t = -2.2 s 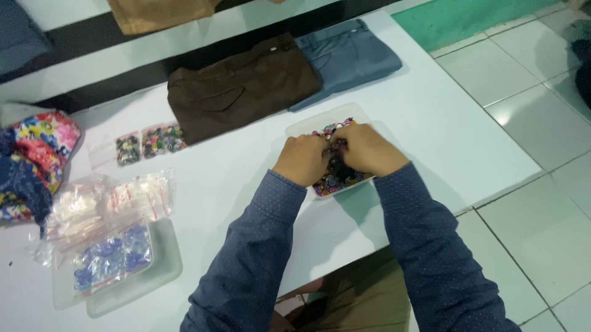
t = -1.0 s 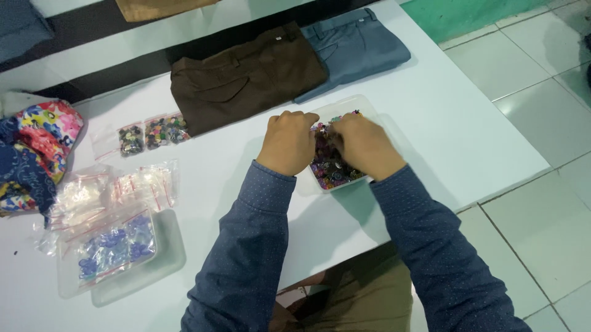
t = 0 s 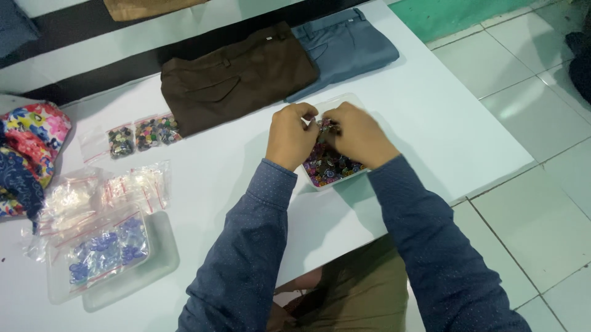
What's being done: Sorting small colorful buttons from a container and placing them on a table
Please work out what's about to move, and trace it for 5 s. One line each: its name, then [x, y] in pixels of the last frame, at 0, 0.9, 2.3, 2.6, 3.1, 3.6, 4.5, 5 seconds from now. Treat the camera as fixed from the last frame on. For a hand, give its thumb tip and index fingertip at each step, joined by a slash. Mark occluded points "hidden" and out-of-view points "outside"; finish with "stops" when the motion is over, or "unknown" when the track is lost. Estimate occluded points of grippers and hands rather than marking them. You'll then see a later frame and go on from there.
left hand: [311, 122]/[316, 113] [305, 129]/[315, 118] [314, 148]/[328, 140] [311, 144]/[322, 136] [312, 138]/[322, 130] [317, 131]/[320, 124] [220, 168]/[221, 158] [224, 167]/[225, 160]
right hand: [330, 131]/[325, 118] [340, 128]/[333, 121] [350, 144]/[343, 131] [351, 136]/[345, 127] [347, 128]/[339, 119] [337, 129]/[327, 119] [231, 159]/[226, 157] [234, 163]/[229, 156]

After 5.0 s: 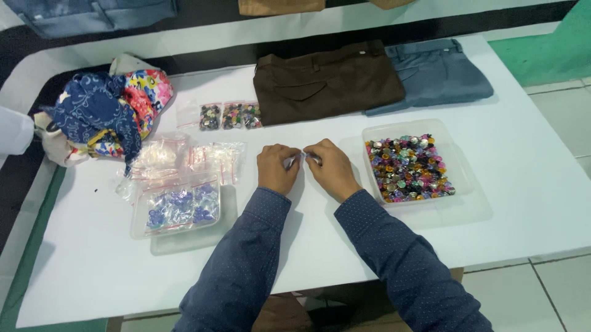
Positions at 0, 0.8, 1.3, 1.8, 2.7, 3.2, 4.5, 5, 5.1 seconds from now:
small translucent blue button: [304, 154] [312, 154] [316, 153] stops
left hand: [296, 160]/[299, 154] [318, 170]/[323, 157] [389, 149]/[398, 144] [386, 159]/[394, 155] [385, 142]/[402, 134] [384, 140]/[399, 134] [393, 143]/[402, 138] [407, 171]/[412, 163] [395, 161]/[397, 157]
right hand: [309, 158]/[305, 151] [331, 210]/[328, 188] [440, 164]/[435, 150] [434, 162]/[422, 150] [388, 166]/[390, 159] [428, 151]/[420, 143] [433, 149]/[424, 143] [443, 178]/[437, 164] [437, 171]/[425, 157]

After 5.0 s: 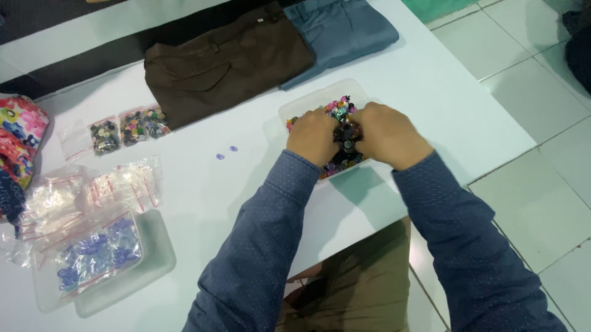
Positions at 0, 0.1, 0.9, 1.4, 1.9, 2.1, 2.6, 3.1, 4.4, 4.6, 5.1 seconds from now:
left hand: [331, 142]/[334, 132] [317, 134]/[319, 129] [319, 131]/[325, 130] [306, 122]/[310, 119] [312, 124]/[316, 116] [331, 117]/[332, 111] [338, 111]/[335, 112] [317, 112]/[323, 108] [308, 122]/[316, 117] [308, 122]/[316, 119] [315, 127]/[320, 116]
right hand: [363, 141]/[355, 128] [356, 135]/[343, 124] [363, 126]/[356, 115] [331, 148]/[323, 133] [350, 116]/[343, 107] [347, 118]/[340, 93] [346, 118]/[334, 91] [342, 131]/[334, 123] [330, 140]/[324, 133] [344, 132]/[333, 124] [345, 133]/[336, 120]

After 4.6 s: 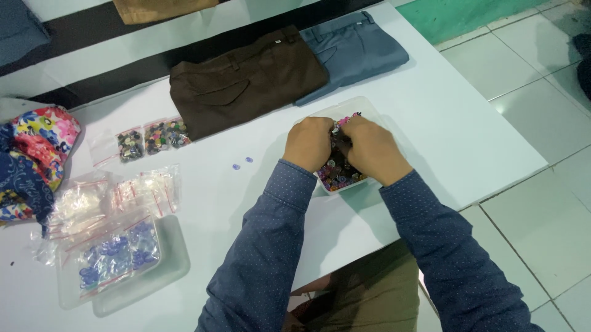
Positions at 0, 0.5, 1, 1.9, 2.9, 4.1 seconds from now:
left hand: [322, 134]/[329, 132] [328, 139]/[333, 129] [316, 149]/[317, 139] [233, 181]/[232, 174] [242, 187]/[240, 210] [326, 138]/[331, 133]
right hand: [356, 145]/[346, 137] [358, 146]/[349, 133] [338, 143]/[339, 137] [249, 176]/[250, 171] [278, 211]/[301, 224] [384, 132]/[377, 127]

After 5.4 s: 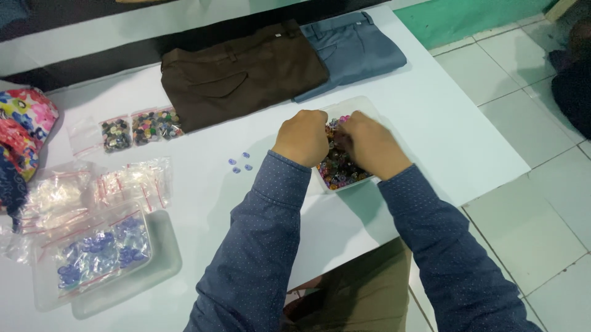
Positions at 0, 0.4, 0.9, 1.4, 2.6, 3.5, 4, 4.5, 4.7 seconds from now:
left hand: [313, 135]/[320, 130] [314, 134]/[322, 127] [321, 136]/[330, 126] [324, 134]/[332, 124] [325, 134]/[331, 122] [328, 140]/[337, 129] [347, 131]/[352, 123] [339, 121]/[339, 117] [336, 132]/[339, 126]
right hand: [346, 140]/[343, 133] [328, 151]/[329, 132] [361, 130]/[356, 124] [343, 144]/[340, 130] [364, 134]/[355, 125] [366, 137]/[359, 122] [367, 135]/[363, 98] [369, 130]/[360, 111] [365, 132]/[351, 119]

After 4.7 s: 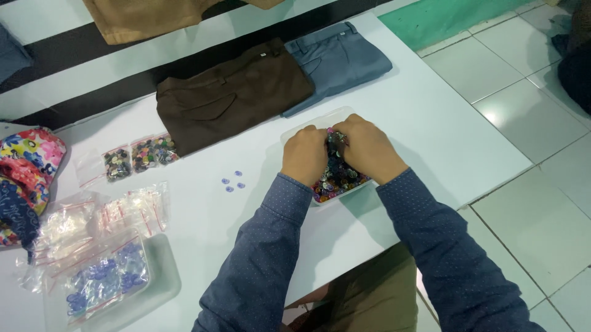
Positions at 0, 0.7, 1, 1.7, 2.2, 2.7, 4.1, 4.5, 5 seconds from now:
left hand: [319, 145]/[323, 139] [320, 149]/[326, 145] [326, 151]/[330, 140] [231, 206]/[227, 199] [231, 204]/[223, 197] [240, 206]/[234, 221] [317, 160]/[322, 159] [312, 156]/[313, 158] [323, 163]/[331, 161]
right hand: [348, 143]/[334, 131] [351, 146]/[335, 141] [346, 148]/[332, 139] [242, 201]/[237, 197] [235, 199]/[233, 192] [260, 212]/[255, 205] [365, 156]/[353, 153] [353, 158]/[346, 155] [351, 153]/[340, 140]

